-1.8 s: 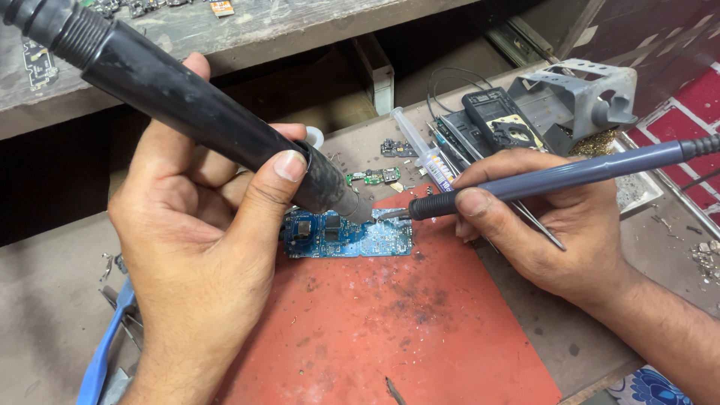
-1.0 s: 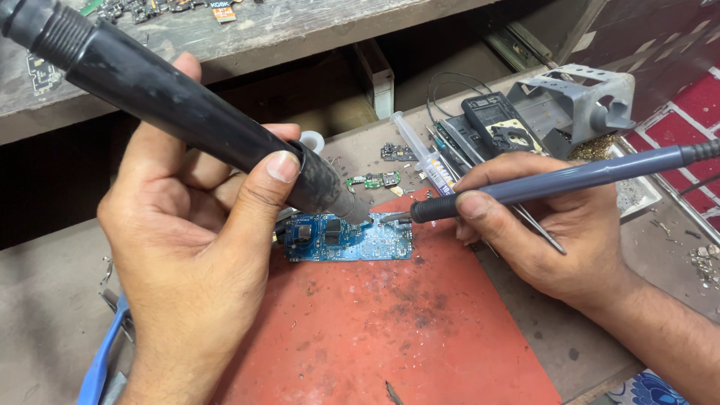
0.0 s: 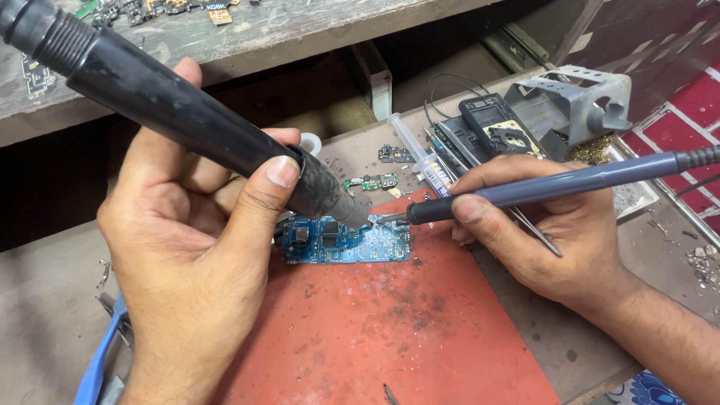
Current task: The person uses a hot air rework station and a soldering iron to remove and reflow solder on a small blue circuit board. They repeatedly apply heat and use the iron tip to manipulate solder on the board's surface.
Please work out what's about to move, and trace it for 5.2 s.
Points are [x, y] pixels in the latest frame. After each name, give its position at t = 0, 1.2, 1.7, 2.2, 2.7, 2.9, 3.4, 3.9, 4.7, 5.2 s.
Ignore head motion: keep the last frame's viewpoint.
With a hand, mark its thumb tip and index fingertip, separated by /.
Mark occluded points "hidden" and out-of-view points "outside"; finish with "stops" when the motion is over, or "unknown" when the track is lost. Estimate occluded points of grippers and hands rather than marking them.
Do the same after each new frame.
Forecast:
right hand: [466, 204]/[459, 198] [468, 205]/[459, 194] [469, 203]/[460, 191] [468, 203]/[459, 195] [468, 202]/[461, 189] [469, 200]/[461, 190] [468, 202]/[460, 191] [467, 202]/[459, 191] [480, 191]/[473, 188] [478, 193]/[470, 190]

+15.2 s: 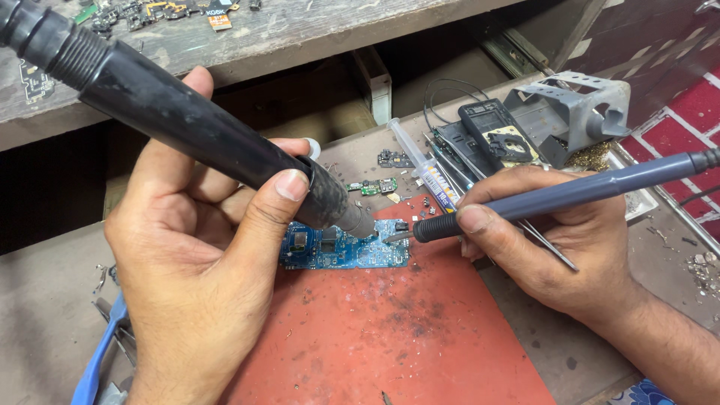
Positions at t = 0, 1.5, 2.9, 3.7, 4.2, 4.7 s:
left hand: [292, 177]/[207, 75] [293, 179]/[211, 80] [296, 183]/[214, 86] [294, 182]/[213, 85] [301, 187]/[222, 88] [306, 191]/[230, 92]
right hand: [475, 214]/[468, 213] [477, 214]/[468, 215] [502, 202]/[494, 209] [502, 203]/[494, 214] [500, 213]/[494, 220] [496, 220]/[490, 226]

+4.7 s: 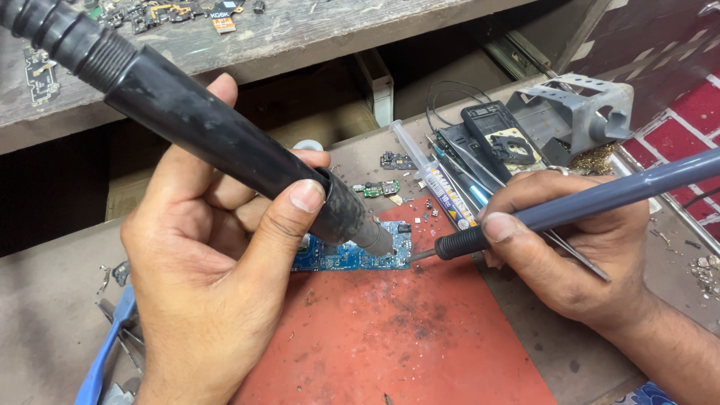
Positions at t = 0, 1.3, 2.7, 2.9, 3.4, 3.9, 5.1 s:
left hand: [307, 189]/[231, 89] [301, 191]/[225, 93] [302, 186]/[225, 86] [301, 189]/[225, 92] [301, 191]/[225, 95] [299, 188]/[219, 91] [292, 184]/[223, 83]
right hand: [497, 219]/[492, 225] [521, 180]/[515, 180] [490, 220]/[486, 225] [488, 222]/[484, 225] [487, 221]/[485, 227] [500, 215]/[497, 222] [507, 210]/[502, 215]

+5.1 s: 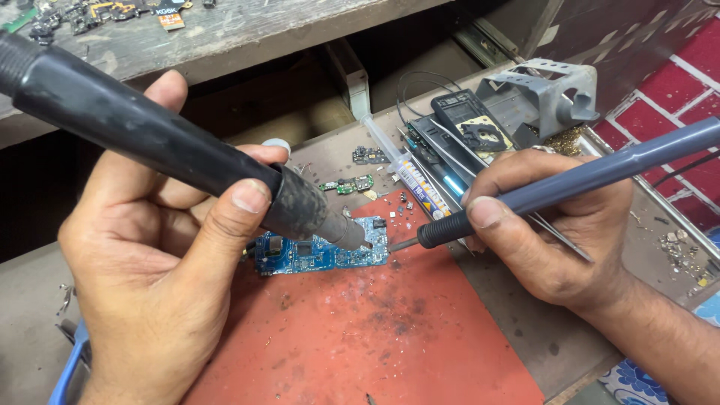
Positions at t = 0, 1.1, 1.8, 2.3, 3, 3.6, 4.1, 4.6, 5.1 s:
left hand: [255, 185]/[176, 82] [273, 183]/[195, 85] [248, 186]/[170, 89] [262, 186]/[187, 91] [266, 193]/[189, 95] [267, 196]/[189, 101] stops

